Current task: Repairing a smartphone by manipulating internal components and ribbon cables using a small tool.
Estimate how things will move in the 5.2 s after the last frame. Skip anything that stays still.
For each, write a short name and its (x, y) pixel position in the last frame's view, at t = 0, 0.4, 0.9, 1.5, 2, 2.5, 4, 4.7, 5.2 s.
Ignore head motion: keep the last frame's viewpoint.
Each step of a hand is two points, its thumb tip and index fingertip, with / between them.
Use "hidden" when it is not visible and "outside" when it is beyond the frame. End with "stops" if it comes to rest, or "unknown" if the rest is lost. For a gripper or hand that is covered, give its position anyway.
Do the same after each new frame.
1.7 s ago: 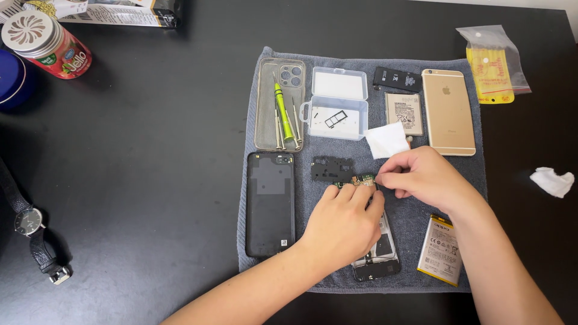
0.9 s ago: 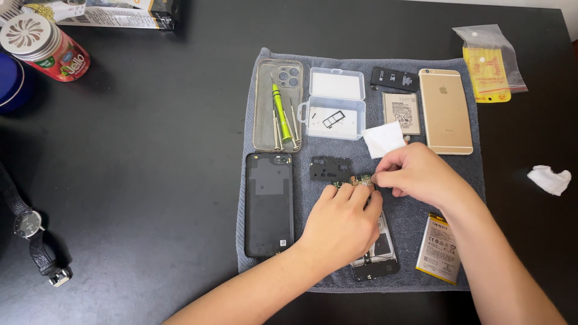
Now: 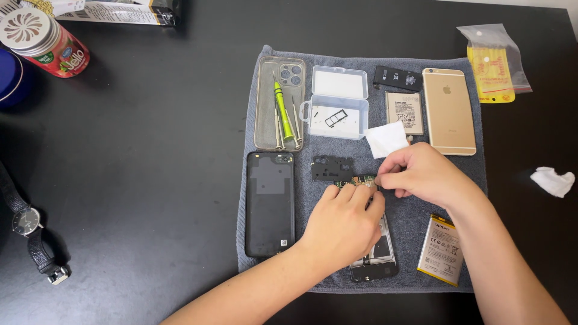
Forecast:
left hand: (375, 218)/(378, 197) (374, 218)/(378, 197) (374, 218)/(377, 197) (375, 217)/(377, 197) (376, 221)/(373, 201) (374, 219)/(374, 199) (374, 222)/(375, 202) (380, 232)/(370, 239) (385, 238)/(374, 244)

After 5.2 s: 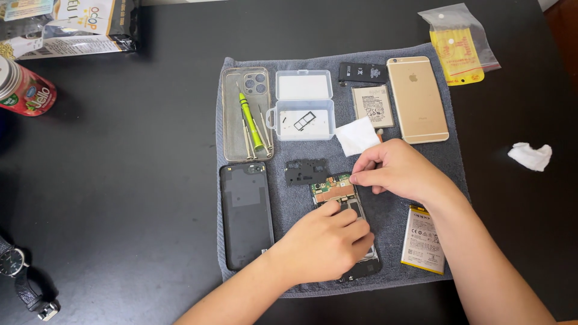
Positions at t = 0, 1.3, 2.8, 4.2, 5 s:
left hand: (362, 237)/(353, 243) (344, 232)/(352, 231) (370, 253)/(356, 260) (322, 201)/(325, 198) (328, 210)/(328, 207)
right hand: (352, 179)/(352, 182) (352, 180)/(352, 182) (352, 180)/(352, 182) (368, 214)/(368, 218) (365, 217)/(368, 222)

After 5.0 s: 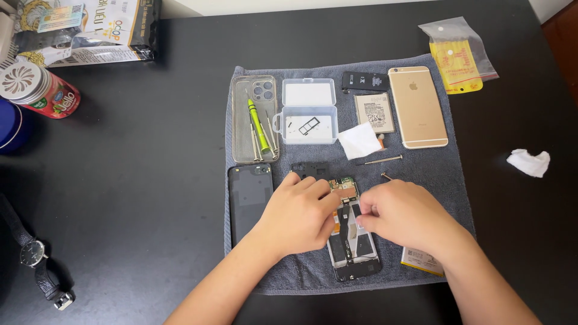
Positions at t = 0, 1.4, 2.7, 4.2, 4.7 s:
left hand: (330, 212)/(330, 210) (331, 215)/(331, 215) (318, 216)/(309, 221) (313, 219)/(306, 224) (310, 215)/(306, 219)
right hand: (366, 221)/(370, 225) (362, 221)/(371, 227) (364, 215)/(374, 217) (336, 205)/(336, 209) (337, 207)/(344, 215)

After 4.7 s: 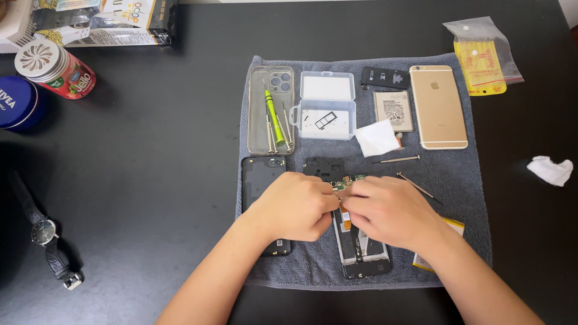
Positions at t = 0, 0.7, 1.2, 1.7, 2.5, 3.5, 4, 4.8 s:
black plastic motherboard cover: (324, 168) (324, 168) (324, 168) (324, 168) (324, 168) (324, 168) (332, 167) (347, 180)
left hand: (325, 211)/(319, 215) (327, 212)/(322, 215) (328, 212)/(325, 213) (331, 211)/(324, 213) (328, 210)/(325, 212) (333, 211)/(329, 212) (325, 186)/(324, 183) (335, 197)/(348, 152)
right hand: (352, 204)/(358, 213) (357, 198)/(363, 211) (358, 201)/(365, 213) (354, 194)/(355, 196) (351, 199)/(361, 196) (352, 202)/(355, 196) (366, 189)/(361, 176) (369, 199)/(363, 165)

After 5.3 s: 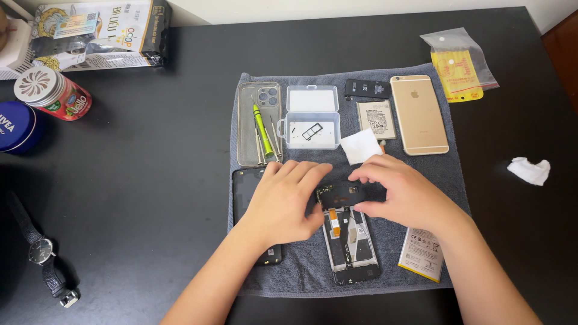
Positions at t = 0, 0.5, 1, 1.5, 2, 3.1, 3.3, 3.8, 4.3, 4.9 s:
small silver screwdriver: hidden hidden hidden hidden hidden (388, 180) (390, 185) (383, 198) (381, 179) (382, 179)
left hand: (315, 208)/(330, 168) (306, 199)/(311, 202) (324, 208)/(322, 197) (326, 208)/(320, 202) (327, 208)/(317, 205) (313, 185)/(318, 178) (306, 176)/(310, 169) (314, 152)/(315, 154) (310, 128)/(314, 134) (315, 128)/(321, 132)
right hand: (363, 207)/(356, 186) (356, 212)/(349, 188) (356, 204)/(352, 190) (354, 201)/(351, 194) (356, 202)/(355, 194) (390, 186)/(392, 186) (390, 195)/(392, 192) (383, 208)/(388, 206) (383, 190)/(383, 186) (382, 189)/(384, 186)

